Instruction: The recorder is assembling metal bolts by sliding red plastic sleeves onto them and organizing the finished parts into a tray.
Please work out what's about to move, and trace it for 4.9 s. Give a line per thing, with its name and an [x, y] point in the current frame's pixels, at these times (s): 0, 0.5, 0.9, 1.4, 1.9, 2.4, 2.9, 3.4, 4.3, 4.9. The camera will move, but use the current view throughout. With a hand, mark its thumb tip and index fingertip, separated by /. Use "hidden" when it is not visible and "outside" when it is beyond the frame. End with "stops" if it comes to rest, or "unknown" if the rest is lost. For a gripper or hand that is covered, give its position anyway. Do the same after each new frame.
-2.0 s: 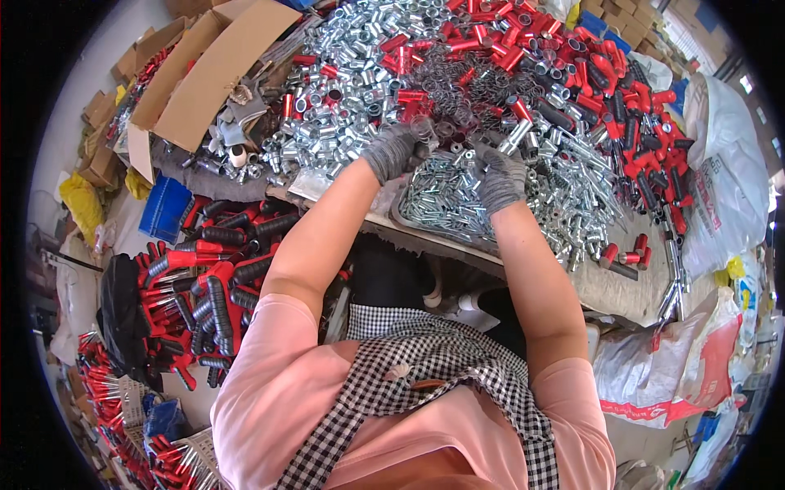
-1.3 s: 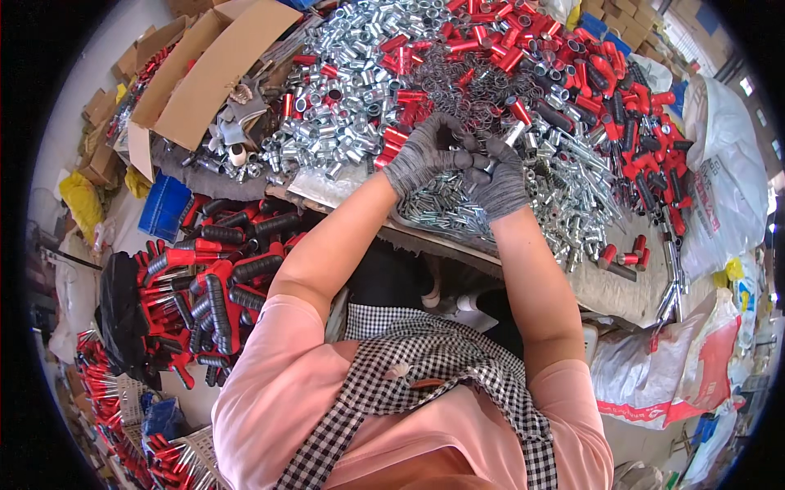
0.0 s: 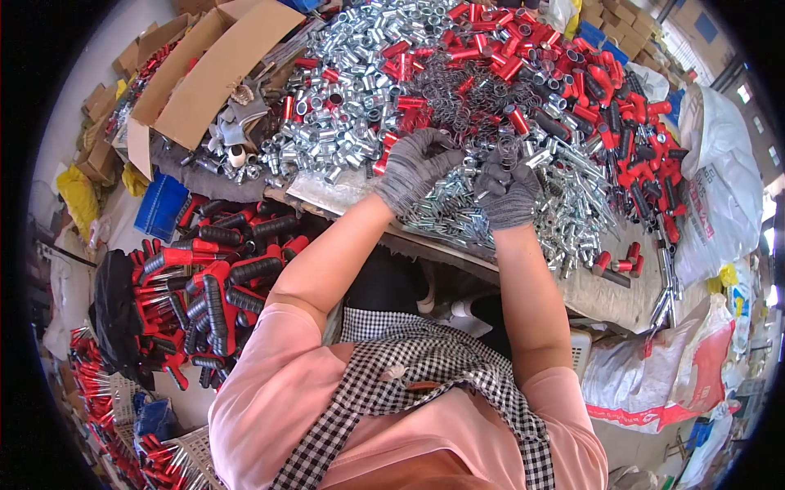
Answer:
steel piston rod assembly: [531, 162] [531, 162] [535, 164] [517, 165] [510, 211] [528, 198] [507, 292] [494, 315] [539, 293] [584, 294]
dark coil spring: hidden hidden hidden [466, 163] [462, 194] [457, 226] [452, 259] [476, 312] [530, 283] [580, 281]
left hand: [462, 160]/[454, 149] [446, 141]/[456, 139] [445, 152]/[443, 133] [471, 188]/[477, 144] [396, 200]/[401, 190] [402, 211]/[401, 195] [438, 243]/[441, 239] [486, 326]/[497, 312] [533, 300]/[538, 289] [591, 148]/[583, 133]
right hand: [531, 167]/[509, 147] [532, 164]/[514, 145] [514, 154]/[506, 149] [491, 174]/[485, 168] [488, 220]/[482, 213] [512, 206]/[515, 199] [532, 318]/[523, 288] [483, 332]/[500, 285] [532, 307]/[537, 286] [581, 308]/[585, 301]

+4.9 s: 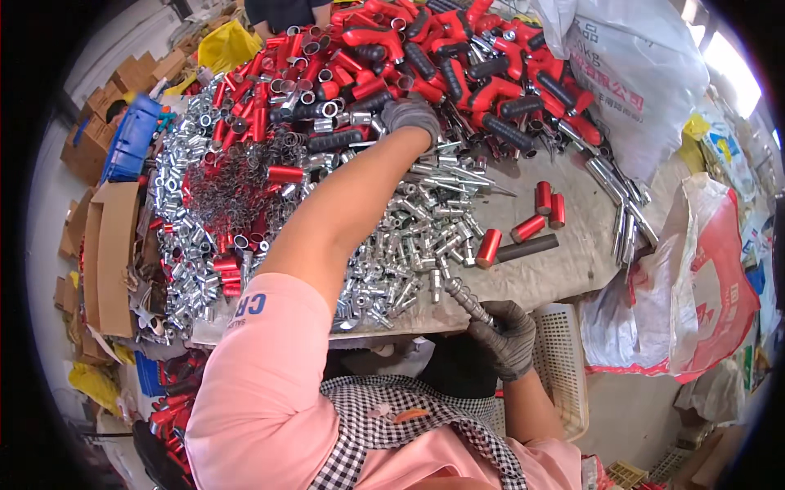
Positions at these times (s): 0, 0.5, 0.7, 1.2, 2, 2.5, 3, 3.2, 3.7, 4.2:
steel piston rod assembly: [472, 306] [465, 315] [462, 321] [402, 352] [375, 398] hidden hidden hidden hidden hidden
dark coil spring: [460, 294] [454, 304] [452, 310] [390, 345] hidden hidden hidden hidden hidden hidden
chrome barrel tube: hidden hidden [383, 84] [308, 357] [335, 393] [330, 385] [337, 361] [331, 365] [345, 382] [338, 384]
left hand: [425, 113]/[410, 102] [426, 106]/[416, 95] [375, 58]/[383, 74] [296, 378]/[310, 345] [312, 399]/[313, 380] [314, 365]/[314, 362] [275, 301]/[282, 285] [284, 344]/[285, 336] [331, 389]/[322, 374] [332, 398]/[319, 379]
right hand: [471, 328]/[482, 310] [462, 338]/[474, 317] [459, 342]/[468, 325] [410, 373]/[412, 353] [364, 416]/[364, 385] [340, 404]/[337, 375] [349, 380]/[353, 356] [343, 385]/[346, 361] [353, 392]/[345, 367] [359, 394]/[343, 371]

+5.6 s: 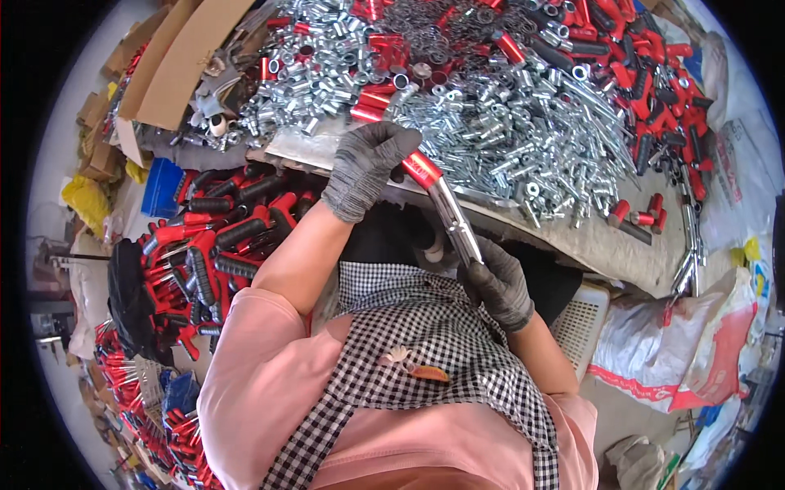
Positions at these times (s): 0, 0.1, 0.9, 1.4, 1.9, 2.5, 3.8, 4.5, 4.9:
chrome barrel tube: [455, 223] [455, 224] [463, 230] [460, 235] [457, 237] [425, 276] hidden hidden hidden
red cylindrical sleeve: [420, 167] [428, 168] [446, 182] [443, 188] [438, 192] [435, 220] [485, 227] [494, 235] [486, 219]
left hand: [420, 139]/[416, 144] [431, 139]/[426, 139] [455, 220]/[453, 147] [454, 226]/[448, 161] [450, 229]/[444, 161] [450, 223]/[458, 206] [490, 255]/[499, 226] [494, 249]/[503, 223] [494, 238]/[488, 220]
right hand: [475, 267]/[458, 237] [472, 268]/[455, 242] [470, 251]/[453, 234] [463, 253]/[451, 241] [458, 260]/[450, 245] [455, 269]/[448, 246] [527, 225]/[527, 194] [541, 229]/[529, 205] [606, 167]/[614, 149]

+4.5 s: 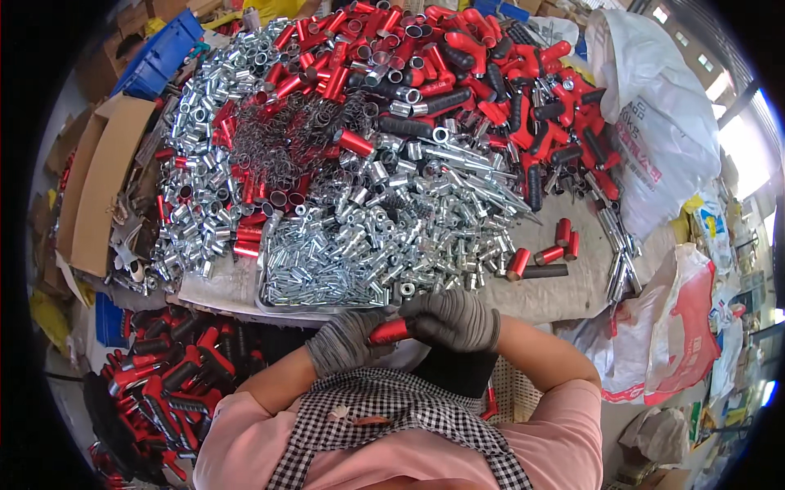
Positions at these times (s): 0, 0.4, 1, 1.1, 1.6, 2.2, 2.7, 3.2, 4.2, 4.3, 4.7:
chrome barrel tube: hidden hidden hidden [280, 334] [277, 328] [273, 319] [278, 352] [287, 343] [264, 297] [254, 268] [301, 346]
red cylindrical sleeve: [390, 331] [378, 318] [353, 326] [360, 329] [375, 395] [376, 361] [371, 375] [379, 365] [314, 337] [296, 330] hidden
red and black pistol-grip handle: hidden hidden [547, 248] [515, 298] [437, 395] [428, 402] [426, 394] [429, 387] [356, 382] [327, 382] [276, 407]
left hand: [391, 347]/[395, 318] [388, 337]/[381, 319] [346, 335]/[337, 313] [333, 331]/[325, 312] [357, 412]/[364, 389] [347, 358]/[346, 338] [351, 389]/[346, 367] [358, 370]/[350, 353] [262, 298]/[251, 269] [230, 283]/[234, 258] [309, 366]/[321, 355]
right hand: [419, 327]/[400, 309] [484, 229]/[491, 203] [553, 233]/[543, 224] [522, 291]/[508, 268] [434, 404]/[414, 390] [417, 384]/[398, 372] [412, 406]/[403, 376] [415, 397]/[405, 368] [338, 400]/[338, 348] [331, 394]/[310, 358] [376, 226]/[400, 194]

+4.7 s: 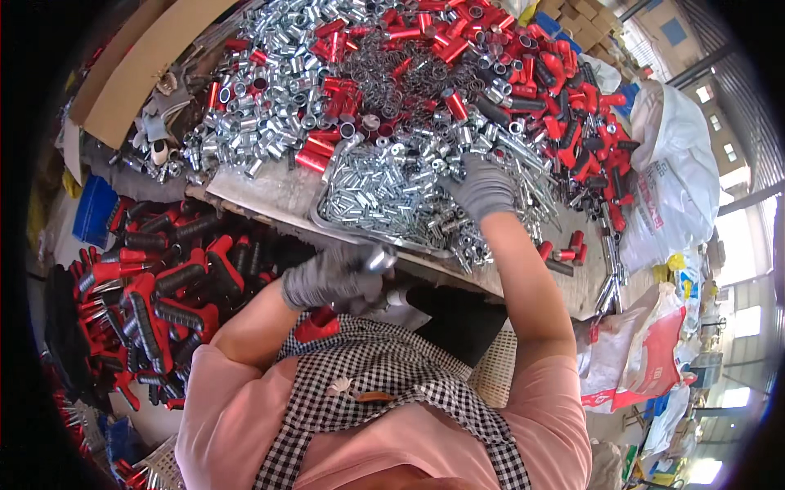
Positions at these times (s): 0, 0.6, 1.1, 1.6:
chrome barrel tube: [372, 261] [380, 280] hidden hidden
red and black pistol-grip handle: [319, 325] [322, 328] [301, 334] hidden
stepped steel nozzle: hidden [428, 251] [362, 268] [339, 266]
left hand: [381, 282]/[384, 277] [398, 294]/[414, 267] [363, 313]/[371, 255] [350, 295]/[341, 255]
right hand: [446, 180]/[471, 162] [419, 260]/[408, 244] [362, 291]/[336, 251] [260, 175]/[251, 165]

